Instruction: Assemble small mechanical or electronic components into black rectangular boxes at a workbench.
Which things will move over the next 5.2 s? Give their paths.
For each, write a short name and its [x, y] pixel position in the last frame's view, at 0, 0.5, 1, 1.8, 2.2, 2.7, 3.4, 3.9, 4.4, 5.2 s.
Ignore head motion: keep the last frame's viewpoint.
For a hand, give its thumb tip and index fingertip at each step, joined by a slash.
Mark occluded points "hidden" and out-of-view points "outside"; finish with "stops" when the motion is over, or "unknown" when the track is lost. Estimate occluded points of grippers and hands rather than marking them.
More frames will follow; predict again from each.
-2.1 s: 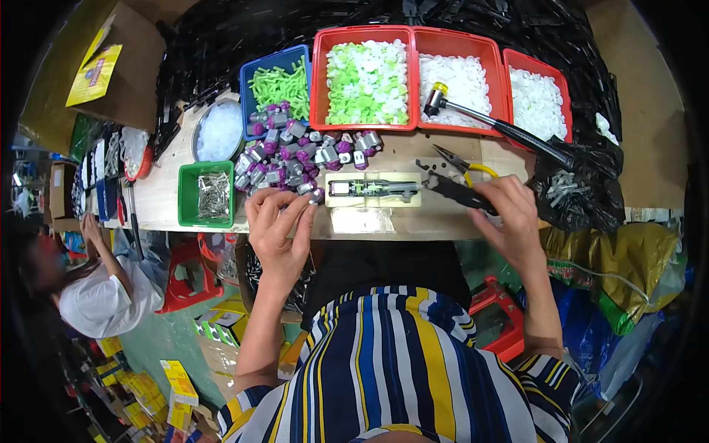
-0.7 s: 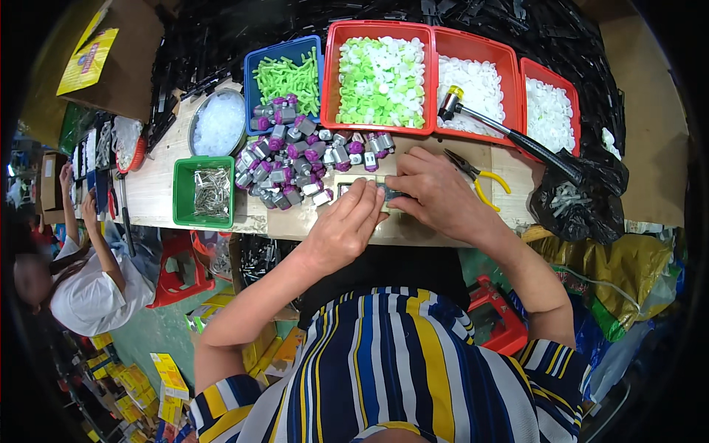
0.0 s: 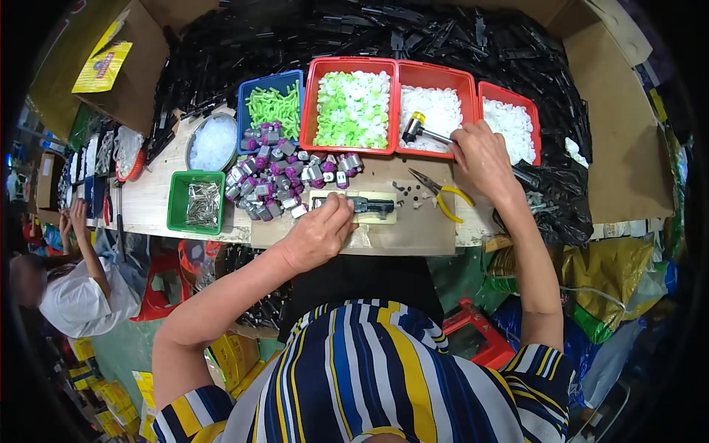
black plastic housing cover: [366, 205] [364, 204] [364, 204] [361, 202] [359, 203] [350, 203] [360, 205] [366, 204] [363, 205] [343, 185]
black housing with motor and gears: [356, 206] [357, 206] [357, 206] [355, 203] [351, 206] [348, 205] [357, 206] [358, 206] [358, 206] [340, 182]
mallet with yellow and black head: [460, 145] [427, 200] [424, 217] [389, 201] [379, 210] [396, 221] [402, 208] [444, 215] [412, 230] [463, 146]
left hand: [348, 223]/[348, 202] [349, 222]/[348, 201] [352, 222]/[353, 201] [360, 234]/[359, 211] [362, 233]/[362, 212] [341, 227]/[340, 205] [355, 228]/[355, 206] [359, 226]/[360, 206] [354, 227]/[358, 208] [334, 175]/[337, 157]
right hand: [456, 147]/[462, 139] [436, 201]/[437, 196] [414, 224]/[419, 214] [385, 205]/[399, 199] [376, 211]/[393, 208] [388, 225]/[405, 218] [400, 211]/[412, 207] [436, 220]/[447, 215] [408, 238]/[412, 225] [453, 213]/[460, 202]

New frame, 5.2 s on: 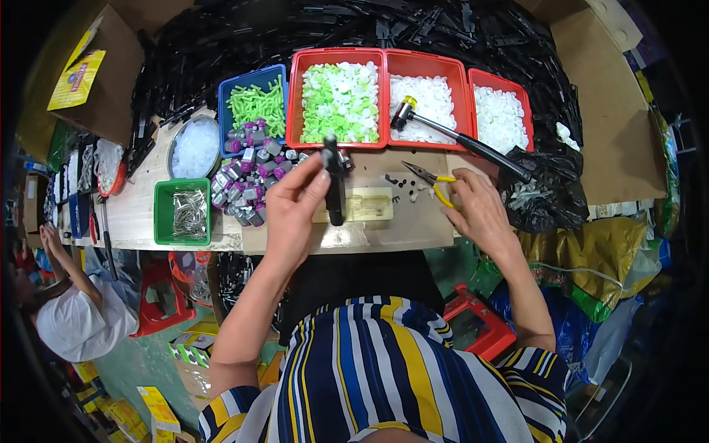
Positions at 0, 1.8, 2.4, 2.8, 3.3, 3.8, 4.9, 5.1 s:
black plastic housing cover: [335, 184] [366, 238] [361, 237] [366, 240] [329, 241] [281, 271] hidden hidden
black housing with motor and gears: [331, 182] [371, 237] [367, 237] [372, 240] [334, 240] [285, 269] hidden hidden
yellow-handled pliers: [434, 181] [425, 235] [416, 232] [415, 240] [444, 205] [433, 175] [429, 174] [426, 174]
left hand: [324, 174]/[326, 155] [373, 255]/[384, 241] [372, 252]/[371, 223] [379, 253]/[379, 228] [341, 250]/[345, 229] [294, 276]/[290, 261] [218, 156]/[220, 145] [206, 96]/[210, 80]
right hand: [448, 204]/[455, 192] [442, 249]/[431, 230] [433, 254]/[413, 210] [431, 256]/[414, 224] [453, 233]/[447, 208] [445, 194]/[447, 185] [443, 189]/[446, 175] [454, 195]/[454, 182]

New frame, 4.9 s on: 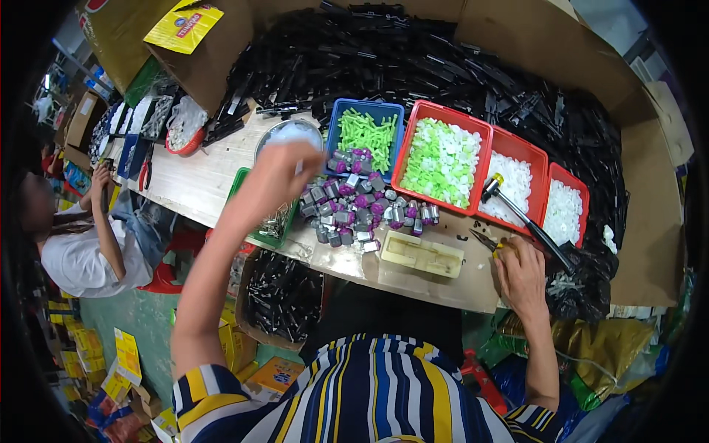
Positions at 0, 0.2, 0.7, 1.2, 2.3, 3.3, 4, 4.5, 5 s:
black plastic housing base: hidden hidden [286, 85] [402, 248] [421, 255] hidden [415, 256] stops
small silver and purple motor: hidden hidden hidden hidden hidden [416, 251] [398, 247] stops
left hand: [314, 171]/[320, 161] [306, 104]/[314, 89] [314, 82]/[310, 79] [414, 260]/[419, 250] [407, 280]/[414, 253] [403, 249]/[418, 242] [382, 264]/[381, 250] [392, 268]/[391, 247] [391, 268]/[393, 249]
right hand: [499, 262]/[505, 250] [506, 269]/[510, 257] [509, 265]/[513, 252] [435, 272]/[433, 253] [432, 231]/[425, 217] [423, 261]/[418, 238] [402, 256]/[406, 245] [399, 254]/[402, 242] [419, 232]/[419, 221]

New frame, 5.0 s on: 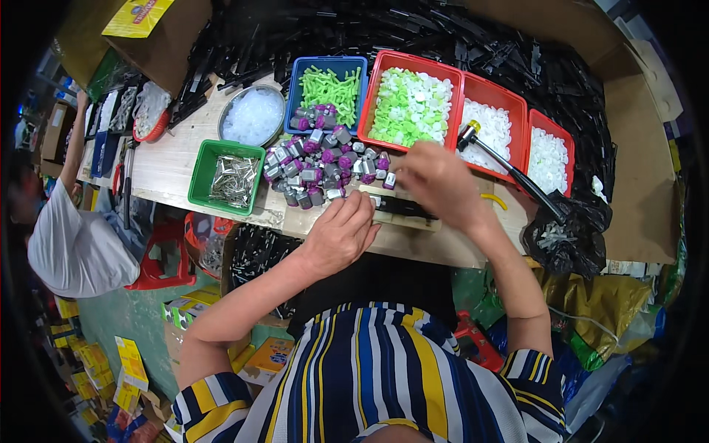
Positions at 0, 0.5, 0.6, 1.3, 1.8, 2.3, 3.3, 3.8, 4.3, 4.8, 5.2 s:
small green plastic gear: hidden hidden hidden [414, 172] [391, 178] [384, 191] [369, 200] [372, 223] [367, 222] [374, 216] [382, 221]
thin metal axle pin: hidden hidden hidden hidden hidden [281, 188] [248, 169] [354, 212] [360, 216] [368, 215] [379, 226]
left hand: [372, 226]/[373, 204] [258, 181]/[257, 173] [243, 177]/[240, 170] [254, 162]/[248, 158] [243, 162]/[244, 157] [279, 182]/[279, 173] [247, 176]/[243, 160] [341, 206]/[345, 202] [347, 211]/[351, 205] [359, 218]/[363, 212] [376, 240]/[373, 211]
right hand: [399, 184]/[397, 172] [419, 128]/[423, 123] [422, 127]/[426, 122] [425, 175]/[419, 162] [399, 182]/[393, 170] [385, 200]/[383, 181] [375, 206]/[380, 192] [371, 232]/[384, 220] [366, 234]/[378, 222] [374, 224]/[379, 209] [390, 226]/[388, 217]

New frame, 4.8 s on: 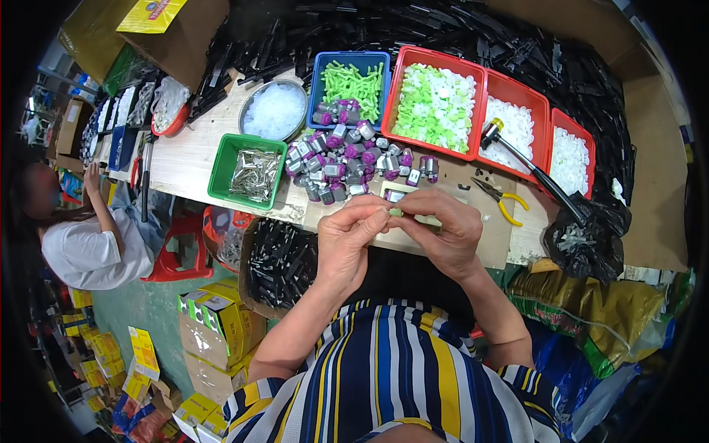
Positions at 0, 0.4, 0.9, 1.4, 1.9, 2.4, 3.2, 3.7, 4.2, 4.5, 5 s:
small green plastic gear: [395, 213] [404, 218] [404, 228] [407, 215] [406, 216] [408, 204] stops
thin metal axle pin: [390, 212] [400, 222] [403, 230] [407, 219] [408, 218] [408, 206] hidden hidden hidden hidden hidden
left hand: [380, 214]/[384, 208] [397, 237]/[394, 207] [403, 244]/[403, 220] [403, 233]/[400, 205] [407, 235]/[405, 202] [404, 232]/[409, 210] [408, 225]/[411, 205] [410, 223]/[412, 206] [363, 205]/[363, 186] [258, 176]/[255, 167] [252, 172]/[251, 169]
right hand: [395, 221]/[400, 205] [411, 223]/[410, 214] [412, 232]/[411, 224] [417, 221]/[418, 210] [416, 220]/[417, 211] [420, 203]/[419, 195] [423, 201]/[421, 193] [423, 202]/[422, 194] [503, 153]/[503, 148] [498, 151]/[498, 148] [499, 148]/[501, 148]

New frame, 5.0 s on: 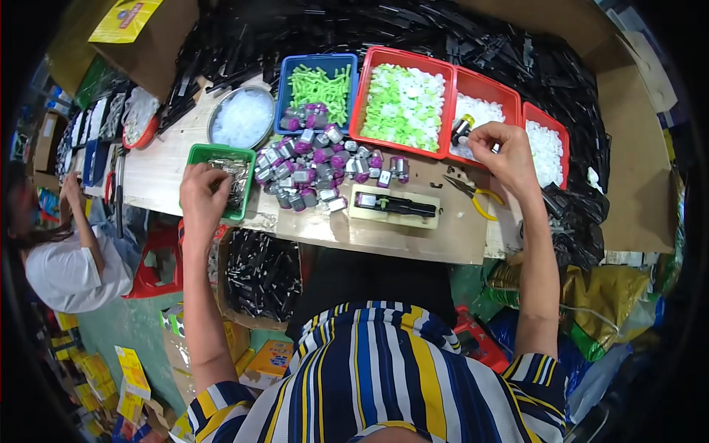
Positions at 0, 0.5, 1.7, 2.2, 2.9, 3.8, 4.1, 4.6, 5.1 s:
small white plastic gear: [465, 141] [408, 195] [385, 209] [385, 220] [396, 206] stops
thin metal axle pin: hidden [376, 213] [381, 208] [385, 221] [396, 207] hidden hidden hidden hidden
left hand: [225, 181]/[224, 178] [369, 214]/[369, 210] [377, 211]/[372, 194] [387, 231]/[387, 204] [388, 232]/[393, 216] [379, 231]/[390, 211] [378, 229]/[391, 211] [382, 229]/[390, 214] [388, 231]/[394, 215]
right hand: [473, 145]/[475, 145] [413, 198]/[415, 194] [396, 219]/[397, 212] [398, 228]/[396, 221] [406, 213]/[404, 205] [404, 213]/[401, 206] [406, 213]/[402, 206] [410, 214]/[402, 204] [440, 197]/[432, 188]

